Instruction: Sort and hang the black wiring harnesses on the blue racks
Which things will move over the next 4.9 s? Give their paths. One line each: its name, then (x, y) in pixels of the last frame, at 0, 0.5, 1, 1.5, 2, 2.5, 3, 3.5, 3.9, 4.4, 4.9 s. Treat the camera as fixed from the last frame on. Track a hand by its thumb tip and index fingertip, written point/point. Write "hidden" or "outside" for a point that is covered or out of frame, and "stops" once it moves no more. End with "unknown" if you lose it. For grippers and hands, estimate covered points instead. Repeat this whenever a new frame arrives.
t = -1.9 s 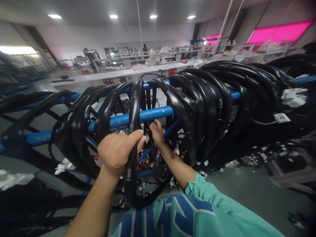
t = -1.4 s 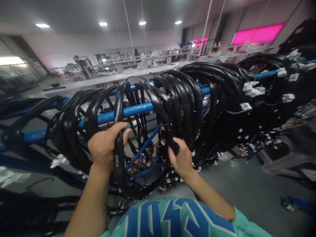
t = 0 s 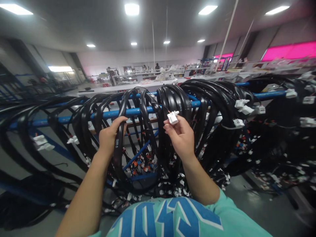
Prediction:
black sleeved harness with white lettering: (119, 132) (119, 132) (114, 132) (112, 124) stops
black harness with square white connector: (149, 128) (150, 131) (148, 131) (145, 135) (128, 129) (128, 123) stops
black sleeved wiring harness: (162, 118) (162, 118) (162, 118) (162, 118) (157, 110) (143, 113) (142, 113) stops
black harness with round connector: hidden hidden hidden (172, 111) (172, 111) (172, 111) (172, 111) (176, 111) (178, 111) (182, 115) (181, 113)
left hand: (126, 125)/(125, 119) (124, 125)/(124, 118) (114, 130)/(119, 120) (92, 116)/(91, 100) (166, 86)/(164, 87) (142, 93)/(144, 93) (138, 93)/(140, 94) stops
right hand: (165, 125)/(167, 118) (174, 136)/(170, 125) (156, 151)/(162, 134) (137, 161)/(140, 140) (126, 160)/(129, 141) (162, 121)/(153, 114) (156, 92)/(151, 94) unknown

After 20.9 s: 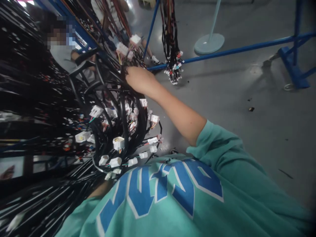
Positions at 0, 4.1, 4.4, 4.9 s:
tied bundle of black harnesses with white connectors: (116, 132) (132, 137) (129, 142) (124, 148)
right hand: (123, 75)/(124, 79) (164, 123)/(162, 130) (167, 134)/(166, 134) (155, 120)/(154, 122)

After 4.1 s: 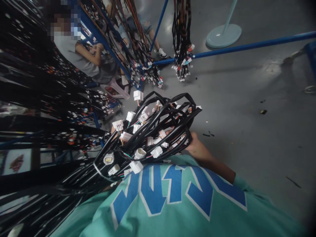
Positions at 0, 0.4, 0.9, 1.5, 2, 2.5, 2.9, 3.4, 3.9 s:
tied bundle of black harnesses with white connectors: (138, 142) (135, 147) (130, 156) (128, 160) (125, 166) (123, 166) (124, 168) (123, 166) (126, 165)
right hand: (174, 129)/(170, 135) (176, 140)/(175, 140) (166, 128)/(163, 128) (149, 141)/(152, 137) (144, 149)/(143, 143) (153, 173)/(146, 172) (145, 145)/(146, 136) (142, 155)/(137, 148) (148, 181)/(142, 181)

